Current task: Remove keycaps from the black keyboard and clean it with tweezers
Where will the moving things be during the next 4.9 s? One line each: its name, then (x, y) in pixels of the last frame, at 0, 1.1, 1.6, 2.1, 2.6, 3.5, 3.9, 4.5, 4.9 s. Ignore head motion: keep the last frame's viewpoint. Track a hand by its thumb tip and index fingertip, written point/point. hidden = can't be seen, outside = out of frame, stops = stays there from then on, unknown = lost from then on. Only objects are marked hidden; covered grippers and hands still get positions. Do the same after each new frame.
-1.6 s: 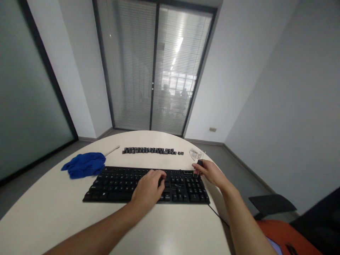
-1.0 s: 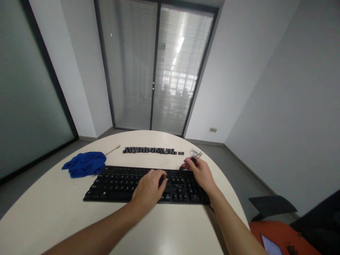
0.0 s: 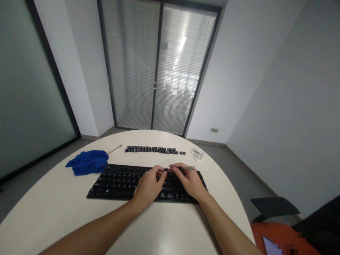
keycap puller with black handle: (179, 169) (176, 170) (177, 170) (195, 161) (194, 157) (190, 151) (190, 150) (209, 153) (206, 158)
black keycap: (165, 171) (166, 168) (168, 169) (187, 162) (189, 160) (187, 153) stops
left hand: (165, 172)/(165, 173) (165, 171)/(165, 173) (165, 172)/(167, 174) (166, 181)/(170, 180) stops
right hand: (174, 168)/(169, 167) (172, 170)/(167, 168) (171, 172)/(169, 169) (187, 163)/(188, 161) (190, 161)/(191, 160) (190, 154)/(190, 153) (188, 154)/(190, 151) (207, 148)/(201, 157) (202, 152)/(203, 161)

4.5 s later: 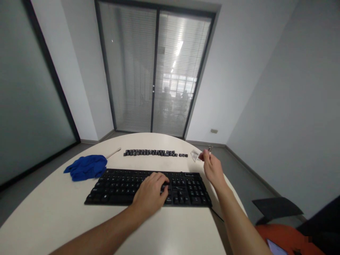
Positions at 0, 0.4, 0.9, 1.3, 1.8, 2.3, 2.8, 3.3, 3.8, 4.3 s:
keycap puller with black handle: (207, 155) (205, 160) (202, 164) (203, 164) (202, 165) (201, 167) (202, 167) (204, 166) (204, 165) (203, 163)
right hand: (206, 150)/(200, 159) (200, 154)/(202, 163) (200, 155)/(200, 164) (203, 154)/(201, 161) (204, 155)/(200, 166) (198, 158)/(198, 171) (201, 157)/(200, 168) (195, 166)/(198, 174) (196, 162)/(198, 172) (196, 157)/(196, 167)

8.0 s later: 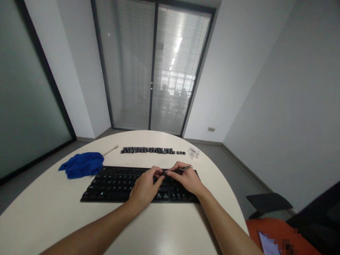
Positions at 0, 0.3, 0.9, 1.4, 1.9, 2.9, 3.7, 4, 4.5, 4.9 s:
keycap puller with black handle: (179, 171) (180, 170) (181, 169) (184, 165) (177, 173) (180, 171) (182, 169) (184, 168) (194, 163) (192, 154)
black keycap: (164, 173) (163, 172) (164, 172) (165, 174) (169, 174) (172, 170) (174, 168) (175, 169) (186, 164) (189, 157)
right hand: (168, 174)/(171, 174) (169, 173)/(172, 173) (172, 169)/(174, 171) (178, 161)/(174, 166) (170, 175)/(168, 175) (173, 172)/(172, 171) (177, 170)/(173, 169) (177, 169)/(176, 170) (188, 164)/(188, 165) (191, 157)/(191, 157)

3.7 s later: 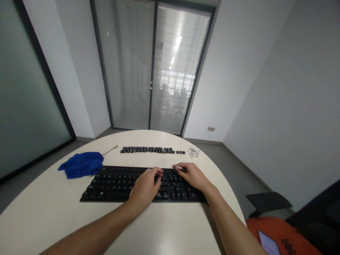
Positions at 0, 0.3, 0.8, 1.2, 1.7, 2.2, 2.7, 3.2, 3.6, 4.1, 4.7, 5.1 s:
black keyboard: (146, 184) (146, 184) (146, 184) (146, 184) (146, 184) (146, 184) (146, 184) (146, 184) (147, 185) (182, 185) (186, 183) (186, 183)
keycap puller with black handle: (182, 169) (184, 168) (194, 162) (192, 153) (189, 149) (188, 149) (188, 143) (177, 164) (171, 176) (201, 174) (164, 167) (164, 167)
black keycap: (174, 167) (175, 168) (186, 163) (189, 157) (188, 153) stops
left hand: (158, 179)/(163, 174) (158, 179)/(163, 175) (158, 178)/(163, 175) (158, 179)/(163, 175) (158, 178)/(163, 175) (158, 178)/(163, 175) (158, 179)/(163, 175) (157, 177)/(162, 173) (159, 178)/(165, 173) (164, 186)/(168, 172) (162, 186)/(162, 177) (148, 177)/(150, 170)
right hand: (177, 169)/(173, 168) (177, 169)/(176, 169) (188, 163)/(188, 164) (191, 156)/(191, 157) (189, 151)/(190, 152) (189, 152)/(189, 152) (186, 143)/(188, 146) (171, 160)/(171, 162) (168, 175)/(168, 170) (195, 173)/(194, 168) (159, 163)/(160, 165) (161, 166)/(161, 167)

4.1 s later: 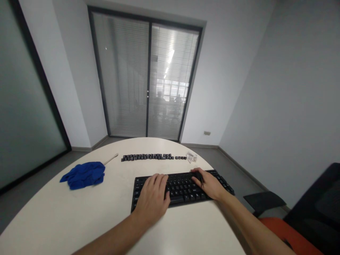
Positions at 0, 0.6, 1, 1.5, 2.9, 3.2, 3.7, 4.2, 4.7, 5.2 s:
black keyboard: (183, 189) (187, 187) (186, 187) (190, 186) stops
keycap puller with black handle: (200, 177) (165, 172) (165, 173) (169, 169) (154, 171) (155, 172) (156, 177) stops
left hand: (166, 191)/(169, 177) (164, 191)/(164, 182) (151, 184)/(152, 177) (145, 197)/(148, 178) (139, 192)/(147, 176) stops
right hand: (194, 177)/(193, 172) (160, 169)/(161, 171) (162, 171)/(162, 172) (162, 170)/(161, 166) (150, 171)/(150, 178) (149, 171)/(151, 181) (153, 170)/(149, 173) (153, 165)/(153, 180) (151, 168)/(151, 182) (148, 172)/(149, 184)

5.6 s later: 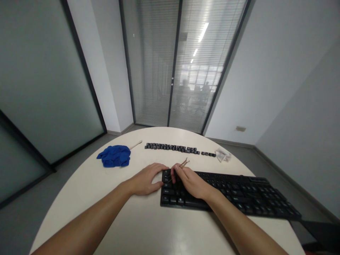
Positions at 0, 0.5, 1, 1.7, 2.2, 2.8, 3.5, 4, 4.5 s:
keycap puller with black handle: (178, 171) (178, 169) (171, 172) (172, 170) (167, 172) (173, 171) (177, 165) (181, 162) (181, 163)
left hand: (161, 184)/(171, 170) (163, 185)/(170, 170) (162, 184)/(169, 174) (159, 182)/(170, 170) (165, 178)/(170, 172) (165, 177)/(172, 169) stops
right hand: (175, 165)/(172, 179) (172, 169)/(172, 180) (164, 177)/(166, 178) (166, 171)/(165, 173) (161, 178)/(160, 160) (169, 172)/(166, 175) (173, 166)/(171, 170) (176, 160)/(176, 163) (175, 159)/(176, 162)

